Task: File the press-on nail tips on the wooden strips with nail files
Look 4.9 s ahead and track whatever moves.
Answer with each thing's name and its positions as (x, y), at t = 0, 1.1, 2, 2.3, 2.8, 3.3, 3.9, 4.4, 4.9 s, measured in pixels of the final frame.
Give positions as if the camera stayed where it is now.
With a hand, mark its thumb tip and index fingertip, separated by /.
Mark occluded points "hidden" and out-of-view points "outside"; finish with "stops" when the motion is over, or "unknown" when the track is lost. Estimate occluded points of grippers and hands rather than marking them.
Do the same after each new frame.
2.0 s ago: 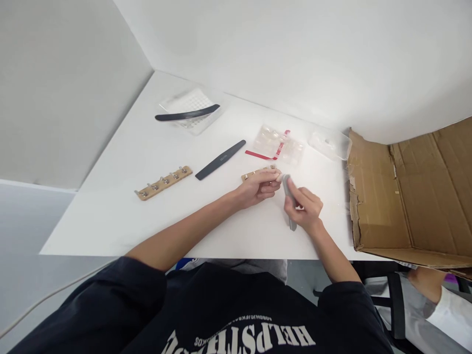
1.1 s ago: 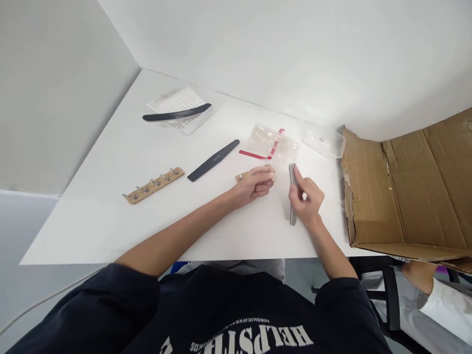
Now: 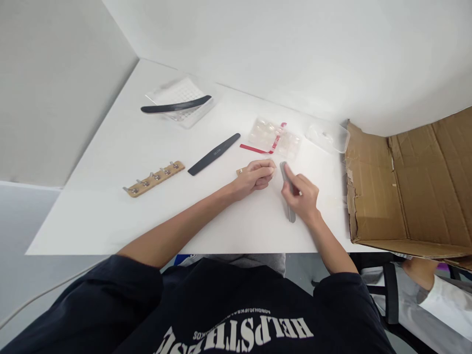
left hand: (281, 172)/(269, 178) (276, 173)/(270, 179) (281, 173)/(277, 179) (274, 164)/(271, 170) (274, 163)/(270, 169) stops

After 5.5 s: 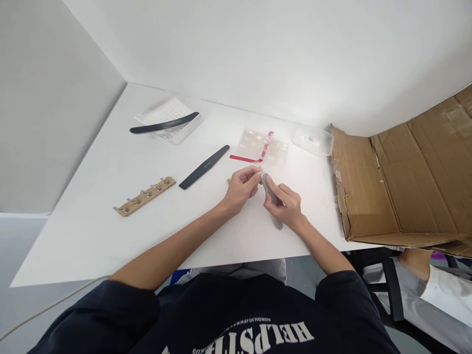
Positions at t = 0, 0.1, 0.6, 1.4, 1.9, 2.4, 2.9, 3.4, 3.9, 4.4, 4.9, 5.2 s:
grey nail buffer file: (272, 202) (277, 196) (279, 195) (274, 201) (274, 199) (280, 188) (279, 188) (282, 186) (280, 195) (280, 196) (280, 196) (288, 180)
small translucent press-on nail tip: (261, 173) (261, 172) (261, 173) (262, 174) (262, 174) (266, 178) (268, 181) (270, 181) (270, 183) (272, 184) (273, 184) (265, 173)
left hand: (267, 172)/(261, 179) (266, 172)/(261, 179) (266, 171)/(260, 178) (268, 172)/(259, 179) (266, 173)/(258, 180) (270, 175)/(265, 181) (273, 180)/(266, 187) (273, 180)/(268, 187) (269, 182)/(269, 182) (271, 183)/(269, 184) (270, 183)/(271, 187) (268, 173)/(264, 179)
right hand: (272, 191)/(267, 172) (275, 188)/(271, 169) (276, 187)/(272, 168) (274, 191)/(268, 173) (275, 191)/(270, 173) (285, 176)/(290, 157) (273, 185)/(270, 173) (267, 188)/(272, 180) (270, 186)/(268, 182) (271, 184)/(268, 180) (279, 175)/(268, 181) (287, 179)/(287, 164)

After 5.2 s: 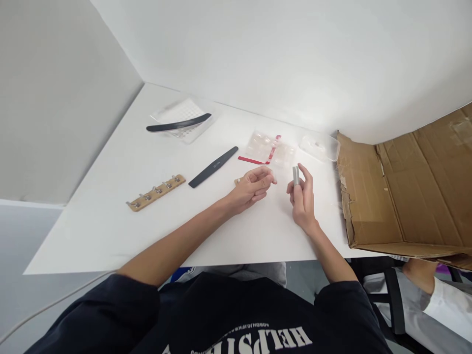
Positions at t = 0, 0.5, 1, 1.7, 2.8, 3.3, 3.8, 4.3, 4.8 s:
grey nail buffer file: (296, 184) (290, 182) (289, 181) (287, 182) (284, 184) (291, 184) (291, 189) stops
small translucent press-on nail tip: (274, 176) (274, 177) (273, 176) (272, 176) (273, 177) (248, 171) (254, 194) (254, 191) (258, 183)
left hand: (277, 175)/(272, 181) (276, 178)/(271, 182) (275, 177)/(272, 179) (275, 177)/(272, 180) (275, 177)/(270, 180) (250, 179)/(246, 177) (251, 201)/(248, 201) (251, 193)/(246, 198) (250, 185)/(255, 175)
right hand: (295, 183)/(295, 167) (289, 191)/(283, 175) (287, 191)/(280, 175) (286, 190)/(279, 174) (286, 189)/(282, 171) (284, 182)/(286, 169) (256, 198)/(252, 189) (257, 195)/(259, 192) (256, 182)/(264, 188)

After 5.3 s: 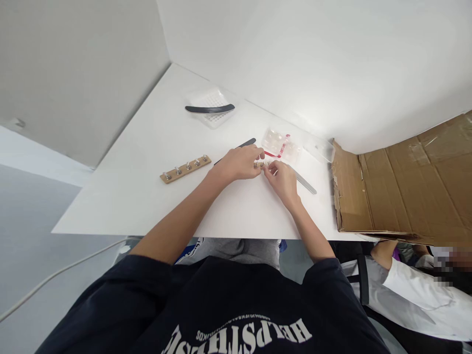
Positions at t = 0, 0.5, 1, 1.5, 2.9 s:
right hand: (265, 167)/(268, 172) (263, 164)/(266, 171) (262, 164)/(266, 171) (262, 164)/(266, 171) (291, 167)/(293, 175)

